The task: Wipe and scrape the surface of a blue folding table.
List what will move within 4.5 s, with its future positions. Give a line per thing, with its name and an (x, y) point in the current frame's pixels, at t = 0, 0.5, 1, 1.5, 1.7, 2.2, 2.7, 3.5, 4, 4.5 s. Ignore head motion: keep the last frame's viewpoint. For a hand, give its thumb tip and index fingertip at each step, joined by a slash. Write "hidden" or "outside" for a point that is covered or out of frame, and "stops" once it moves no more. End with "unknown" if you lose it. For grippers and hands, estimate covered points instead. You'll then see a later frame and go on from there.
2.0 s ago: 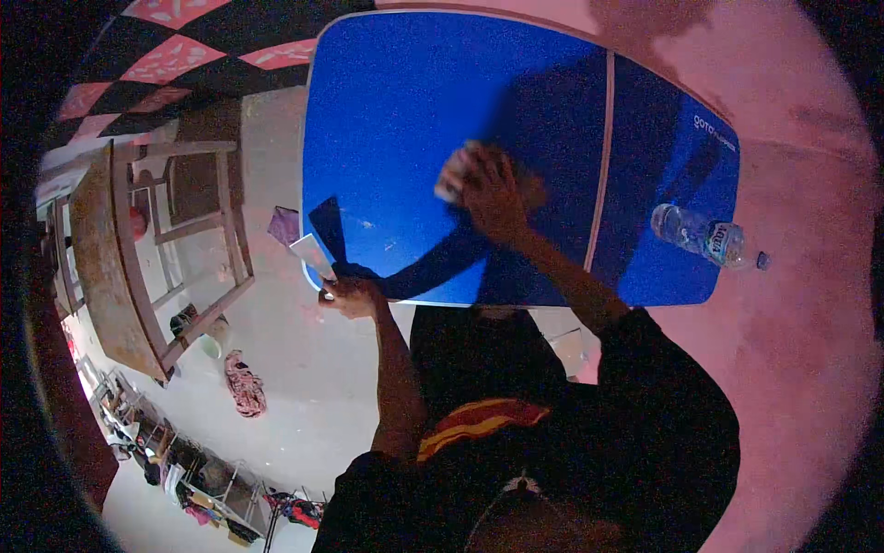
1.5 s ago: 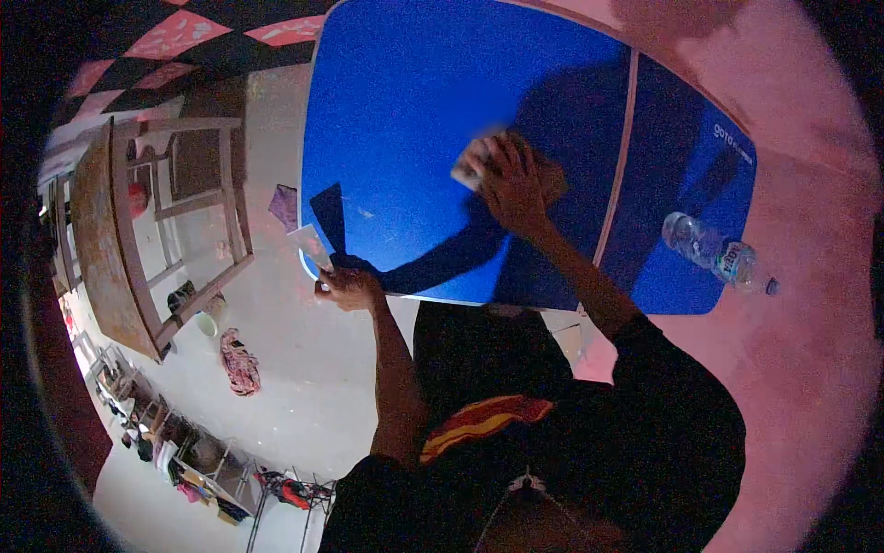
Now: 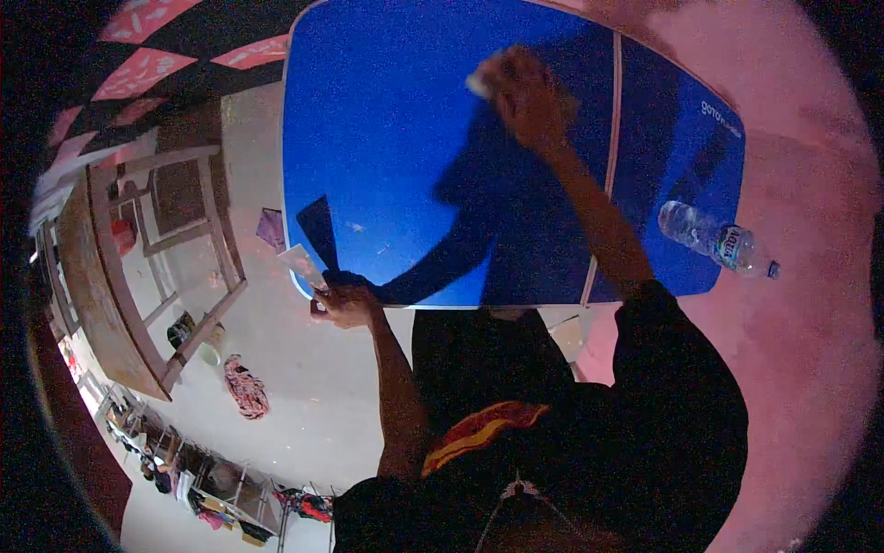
grey-brown wiping cloth: (522, 86) (524, 227) (513, 32) (440, 254) (418, 207) (406, 133) (405, 31) (352, 46) (346, 28) (363, 60)
metal putty scraper: (305, 270) (305, 269) (305, 268) (318, 269) (321, 264) (323, 267) stops
left hand: (327, 281)/(315, 287) (325, 281)/(315, 287) (320, 282)/(315, 289) (341, 291)/(314, 284) (341, 287)/(315, 280) (344, 290)/(316, 282) (344, 288)/(316, 284) (344, 292)/(317, 286) (340, 290)/(316, 286) (347, 289)/(317, 283)
right hand: (497, 96)/(486, 69) (499, 240)/(488, 212) (473, 26)/(477, 1) (426, 273)/(403, 260) (424, 222)/(387, 221) (395, 147)/(372, 124) (383, 47)/(369, 27) (338, 72)/(319, 57) (338, 42)/(311, 36) (354, 73)/(329, 61)

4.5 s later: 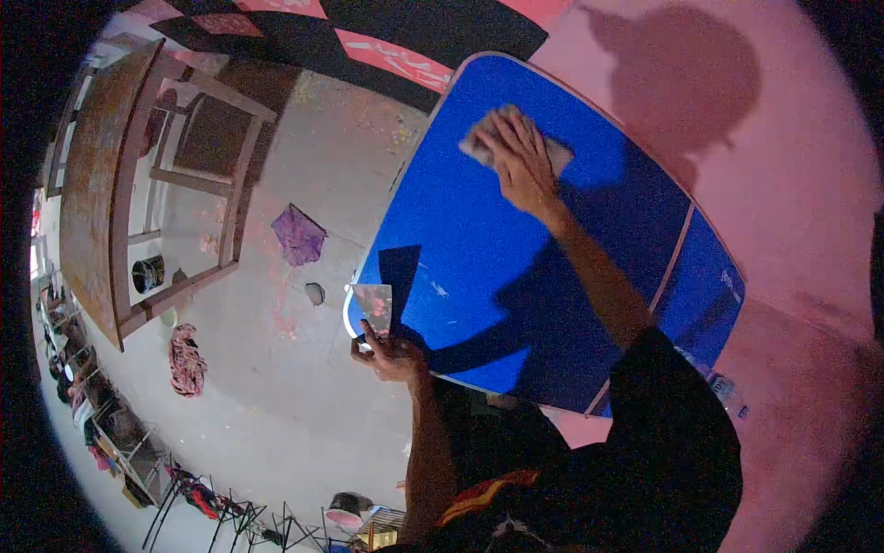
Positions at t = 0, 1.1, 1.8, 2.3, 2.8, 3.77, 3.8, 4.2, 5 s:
grey-brown wiping cloth: (514, 142) (514, 112) (523, 146) (514, 170) (514, 125) (601, 139) (601, 138) (524, 143) (529, 106)
metal putty scraper: (374, 311) (371, 305) (375, 308) (390, 228) (446, 146) stops
left hand: (388, 338)/(359, 320) (383, 334)/(358, 318) (384, 336)/(359, 319) (383, 257)/(373, 241) (414, 163)/(412, 147) stops
right hand: (499, 148)/(484, 123) (491, 126)/(486, 97) (502, 158)/(498, 129) (494, 179)/(479, 152) (475, 122)/(489, 89) (596, 155)/(613, 142) (589, 155)/(608, 136) (495, 156)/(496, 125) (627, 124)/(603, 82)

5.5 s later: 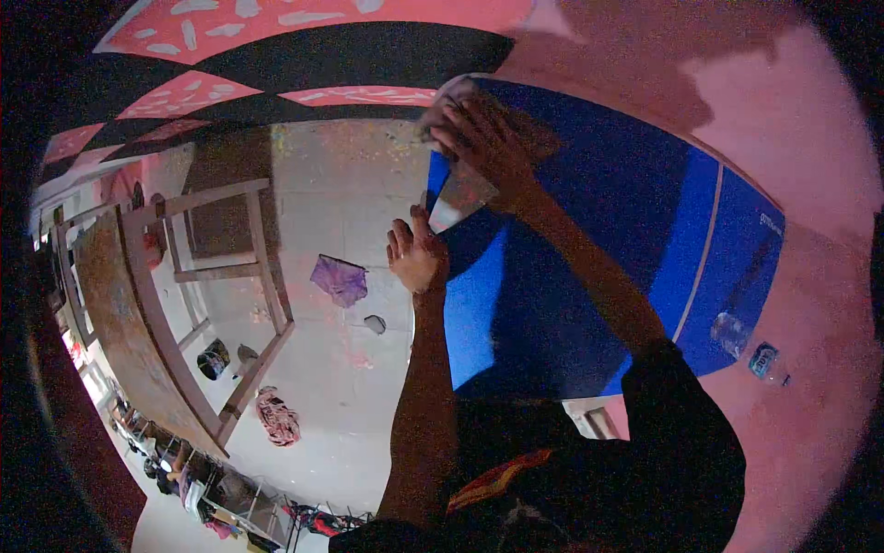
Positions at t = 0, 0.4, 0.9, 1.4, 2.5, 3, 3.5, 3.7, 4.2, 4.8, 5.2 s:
grey-brown wiping cloth: (486, 124) (492, 108) (502, 98) (681, 173) (633, 257) (715, 233) (660, 365) (696, 270) (664, 360) (681, 327) (549, 360)
metal putty scraper: (456, 200) (462, 198) (452, 200) (444, 200) (377, 195) (368, 189) (400, 172) (380, 164) (356, 173) (373, 138) (412, 149)
left hand: (425, 223)/(412, 205) (427, 226)/(414, 210) (425, 229)/(414, 215) (419, 226)/(414, 215) (380, 221)/(366, 213) (380, 217)/(366, 206) (396, 206)/(379, 191) (374, 199)/(358, 185) (363, 198)/(342, 190) (368, 181)/(355, 168) (406, 189)/(391, 179)
right hand: (457, 161)/(437, 130) (456, 125)/(447, 92) (495, 113)/(472, 88) (657, 157)/(662, 130) (625, 275)/(627, 250) (696, 227)/(707, 208) (644, 355)/(664, 345) (677, 257)/(697, 241) (646, 362)/(664, 346) (662, 319)/(680, 303) (520, 348)/(544, 328)

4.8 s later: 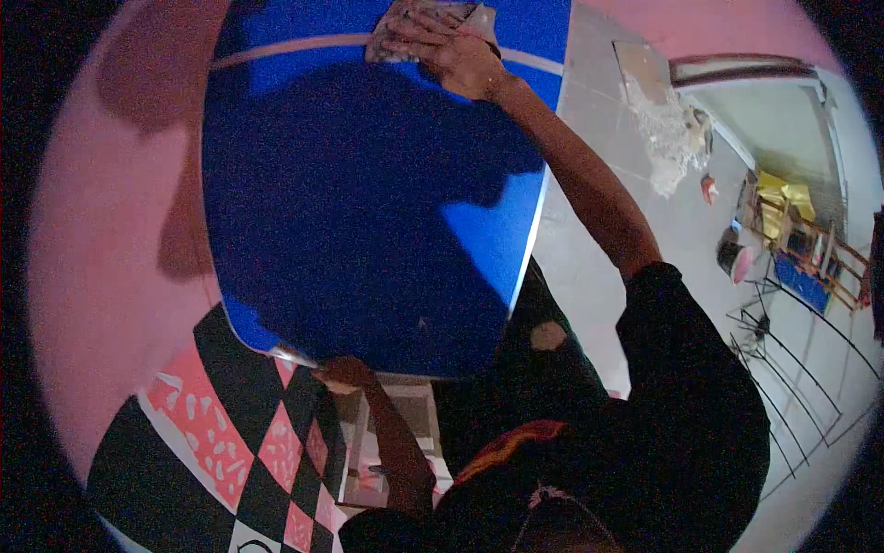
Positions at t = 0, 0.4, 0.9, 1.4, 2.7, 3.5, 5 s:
grey-brown wiping cloth: (431, 30) (456, 257) (480, 198) (451, 295) (418, 269) (462, 334) (467, 221)
metal putty scraper: (294, 358) (294, 338) (298, 335) (297, 325) (304, 310) (296, 328) (433, 332)
left hand: (322, 361)/(316, 366) (321, 343)/(319, 347) (315, 343)/(319, 345) (322, 332)/(321, 337) (334, 321)/(325, 326) (310, 338)/(310, 336) (430, 361)/(418, 344)
right hand: (428, 60)/(388, 46) (439, 285)/(407, 269) (472, 227)/(450, 211) (449, 307)/(431, 287) (426, 287)/(390, 274) (451, 345)/(429, 329) (448, 239)/(429, 218)

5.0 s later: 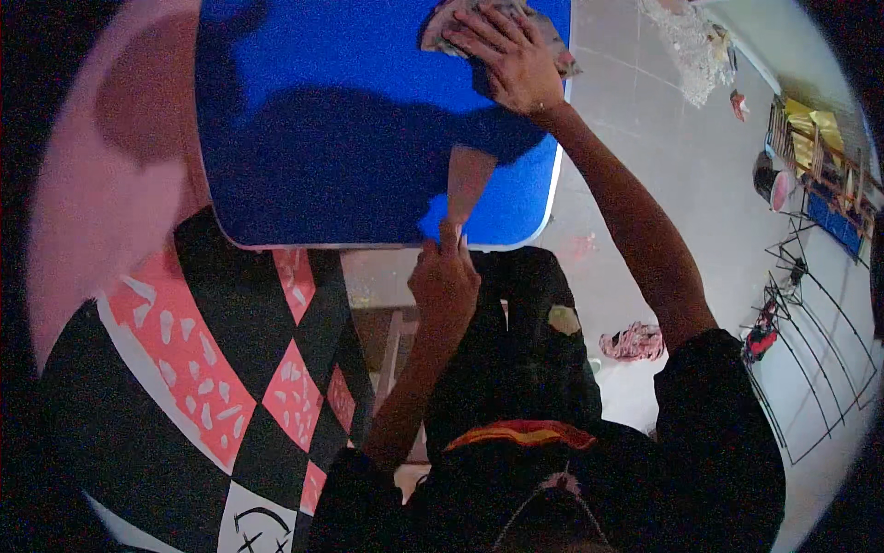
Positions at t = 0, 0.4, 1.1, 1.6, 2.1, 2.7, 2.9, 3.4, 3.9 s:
grey-brown wiping cloth: (497, 33) (497, 36) (498, 70) (506, 2) (490, 158) (502, 181) (398, 76) (498, 198) (304, 198)
metal putty scraper: (467, 187) (469, 137) (316, 153) (320, 141) (320, 138) (327, 138) (318, 140) (295, 159) (359, 297)
left hand: (464, 229)/(448, 204) (467, 213)/(456, 191) (352, 205)/(343, 197) (340, 183)/(322, 178) (340, 179)/(323, 169) (347, 178)/(330, 172) (338, 179)/(321, 174) (319, 198)/(315, 191) (383, 291)/(387, 293)
right hand: (476, 62)/(451, 30) (473, 63)/(453, 29) (484, 112)/(462, 71) (499, 49)/(477, 7) (491, 171)/(470, 149) (499, 212)/(467, 188) (402, 120)/(364, 102) (509, 234)/(475, 210) (320, 231)/(286, 233)

